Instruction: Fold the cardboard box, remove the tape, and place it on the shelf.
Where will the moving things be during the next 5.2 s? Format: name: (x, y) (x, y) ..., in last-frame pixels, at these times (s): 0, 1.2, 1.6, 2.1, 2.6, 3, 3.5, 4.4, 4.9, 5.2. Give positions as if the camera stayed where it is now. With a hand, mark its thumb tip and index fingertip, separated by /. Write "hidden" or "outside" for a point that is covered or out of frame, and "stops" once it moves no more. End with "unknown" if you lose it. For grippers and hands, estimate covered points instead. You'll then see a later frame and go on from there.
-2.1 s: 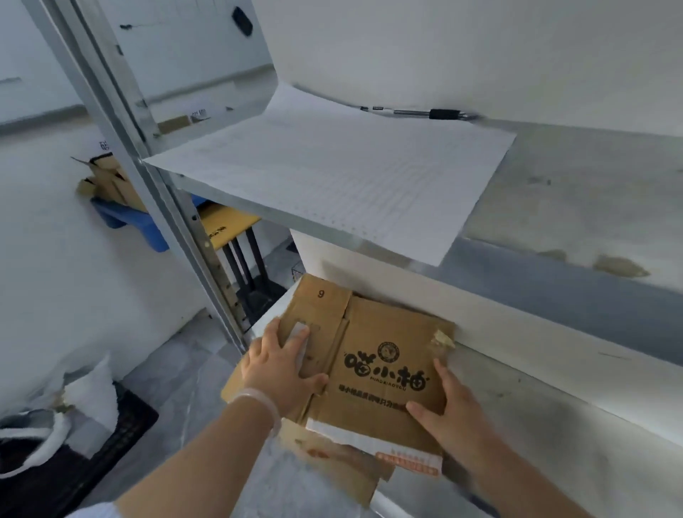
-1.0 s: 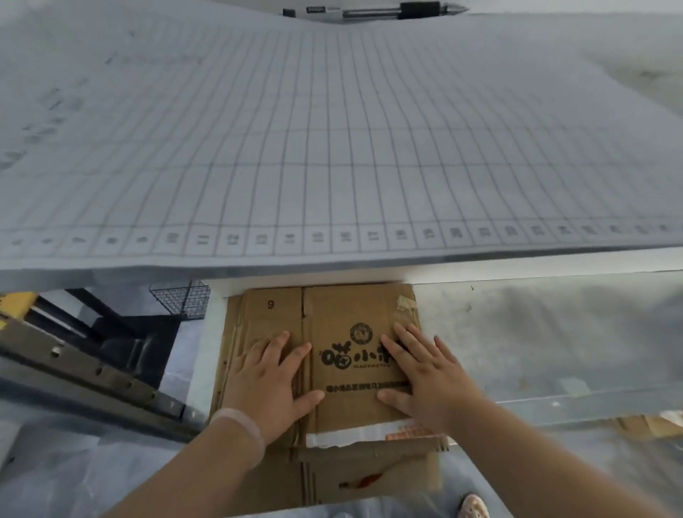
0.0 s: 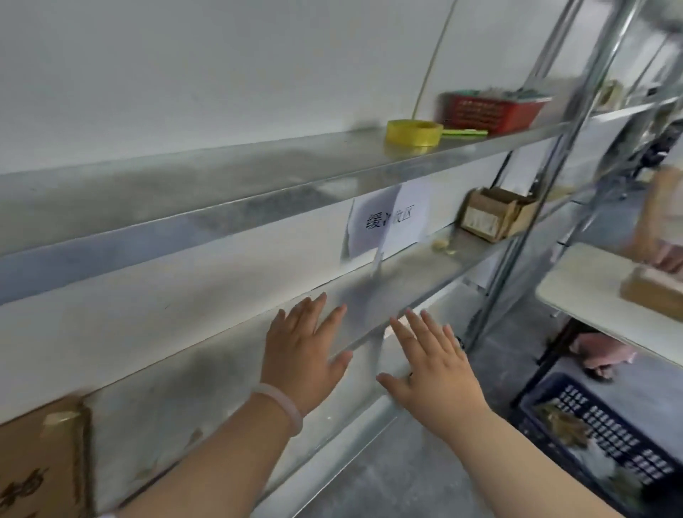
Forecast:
small cardboard box with barcode: (488, 216) (488, 216) (488, 216) (488, 216) (481, 220) (473, 225) (469, 224) (477, 213) (445, 237) (425, 256)
left hand: (348, 353)/(338, 315) (514, 236)/(507, 216) (506, 229)/(497, 210) (514, 217)/(504, 200) (518, 202)/(485, 197) (498, 199)/(471, 204) (500, 214)/(474, 201) (502, 189)/(486, 183) (454, 218)/(449, 210) (438, 240)/(420, 228)
right hand: (378, 370)/(392, 316) (532, 250)/(548, 226) (517, 238)/(526, 217) (519, 208)/(517, 187) (507, 212)/(505, 207) (503, 208)/(494, 202) (499, 206)/(492, 208) (507, 208)/(500, 182) (490, 215)/(463, 199) (459, 237)/(444, 214)

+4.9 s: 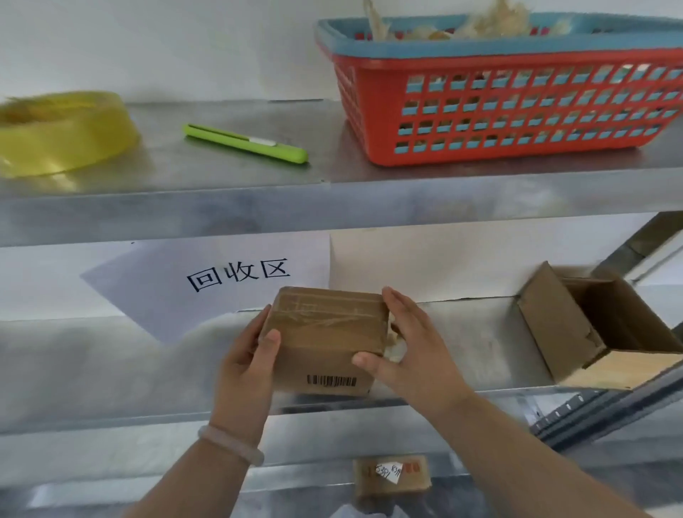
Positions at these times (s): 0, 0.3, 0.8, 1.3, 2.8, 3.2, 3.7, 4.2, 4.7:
small cardboard box with barcode: (326, 340) (286, 351) (295, 345) (297, 345) (303, 356) (306, 356) (307, 355) (307, 355) (298, 343)
strip of clear tape: hidden hidden hidden hidden (342, 339) (351, 337) (353, 336) (352, 336) (339, 310)
left hand: (273, 328)/(277, 306) (246, 350)/(231, 313) (301, 330)/(304, 306) (299, 333)/(300, 311) (297, 347)/(306, 320) (298, 345)/(307, 319) (298, 344)/(307, 318) (299, 343)/(308, 318) (299, 332)/(303, 302)
right hand: (358, 360)/(382, 286) (306, 362)/(329, 299) (318, 350)/(333, 317) (334, 341)/(338, 343) (346, 318)/(337, 324) (343, 325)/(339, 322) (352, 336)/(346, 330) (350, 337)/(346, 328) (354, 294)/(341, 296)

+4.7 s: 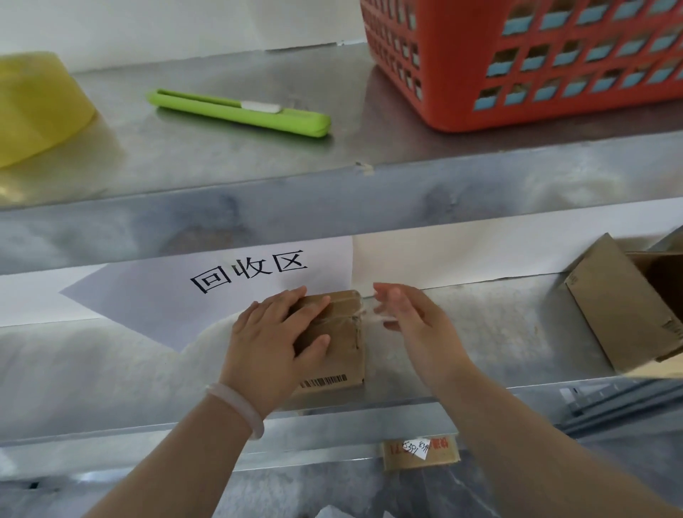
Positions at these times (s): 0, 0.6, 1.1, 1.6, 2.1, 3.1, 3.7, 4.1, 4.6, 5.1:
small cardboard box with barcode: (322, 341) (290, 342) (291, 341) (289, 341) (287, 344) (277, 352) (274, 358) stops
left hand: (325, 337)/(326, 299) (251, 375)/(243, 337) (238, 367)/(234, 369) (244, 362)/(238, 368) (230, 333)/(223, 349) (244, 325)/(247, 325) (255, 331)/(254, 334) (260, 338)/(258, 347) (238, 348)/(228, 344) (233, 339)/(232, 344)
right hand: (386, 289)/(370, 290) (313, 344)/(312, 312) (276, 359)/(279, 324) (276, 354)/(276, 321) (274, 353)/(277, 323) (268, 342)/(270, 324) (270, 354)/(265, 338) stops

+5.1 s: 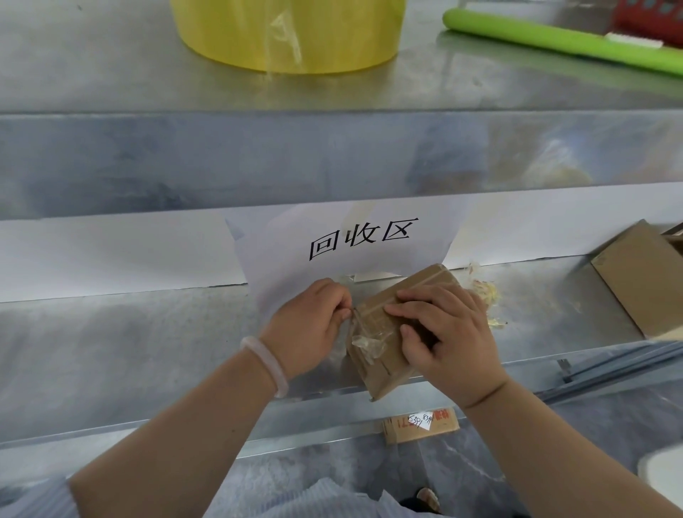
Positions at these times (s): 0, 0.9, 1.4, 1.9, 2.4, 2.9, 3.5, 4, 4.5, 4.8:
left hand: (343, 309)/(345, 314) (349, 304)/(351, 317) (353, 308)/(361, 316) (355, 329)/(358, 309) (363, 333)/(359, 335) (326, 293)/(326, 298) (310, 289)/(347, 311) (322, 284)/(325, 289) (358, 322)/(362, 317) (359, 321)/(356, 317)

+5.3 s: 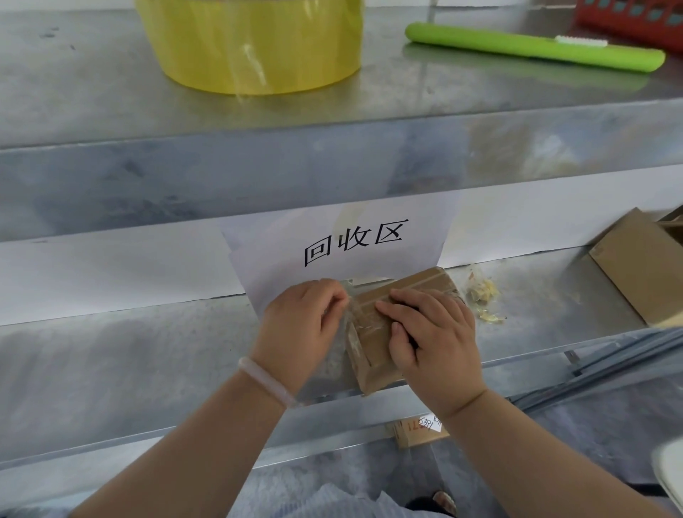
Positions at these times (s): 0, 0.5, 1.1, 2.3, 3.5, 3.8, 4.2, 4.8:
small scrap of clear tape: hidden hidden (346, 299) (346, 294) (345, 299) (343, 308) (340, 304) (371, 272)
left hand: (341, 295)/(340, 301) (358, 332)/(354, 313) (322, 296)/(328, 297) (328, 290)/(334, 297) (342, 302)/(350, 292) (345, 305)/(344, 305) (335, 306)/(339, 294) (365, 283)/(375, 272)
right hand: (398, 317)/(383, 303) (398, 317)/(382, 304) (386, 314)/(378, 303) (388, 314)/(380, 306) (389, 316)/(380, 307) (389, 320)/(381, 309) (389, 316)/(378, 307) (380, 306)/(381, 273)

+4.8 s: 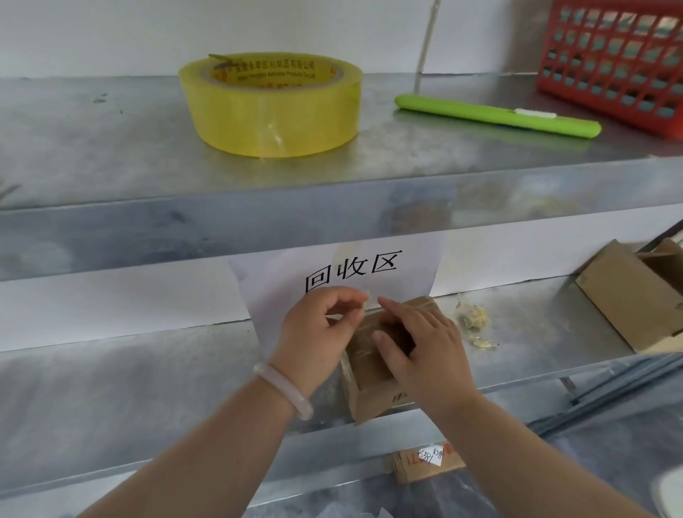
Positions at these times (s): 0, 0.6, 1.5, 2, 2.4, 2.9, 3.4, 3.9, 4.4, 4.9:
small cardboard box with barcode: (391, 358) (406, 361) (422, 346) (434, 347) (432, 355) (426, 354) (423, 354) (422, 353) (428, 353) (428, 354)
small scrap of clear tape: (367, 299) (484, 292) (466, 297) (507, 304) (507, 304) (507, 304) (507, 304) (507, 304) hidden hidden
strip of clear tape: hidden hidden (460, 315) (460, 315) (453, 332) (471, 324) (464, 321) (471, 314) (462, 273) (467, 286)
left hand: (362, 309)/(371, 299) (407, 342)/(413, 326) (449, 337)/(417, 310) (452, 343)/(420, 311) (436, 351)/(417, 319) (441, 334)/(416, 308) (444, 333)/(414, 307) (448, 332)/(416, 305) (448, 338)/(419, 309) (445, 343)/(418, 312)
right hand: (376, 331)/(376, 301) (495, 293)/(498, 296) (480, 302)/(467, 302) (478, 305)/(461, 298) (437, 327)/(420, 317) (464, 301)/(457, 315) (451, 313)/(449, 313) (456, 304)/(460, 301) (456, 268)/(455, 278) (467, 283)/(459, 277)

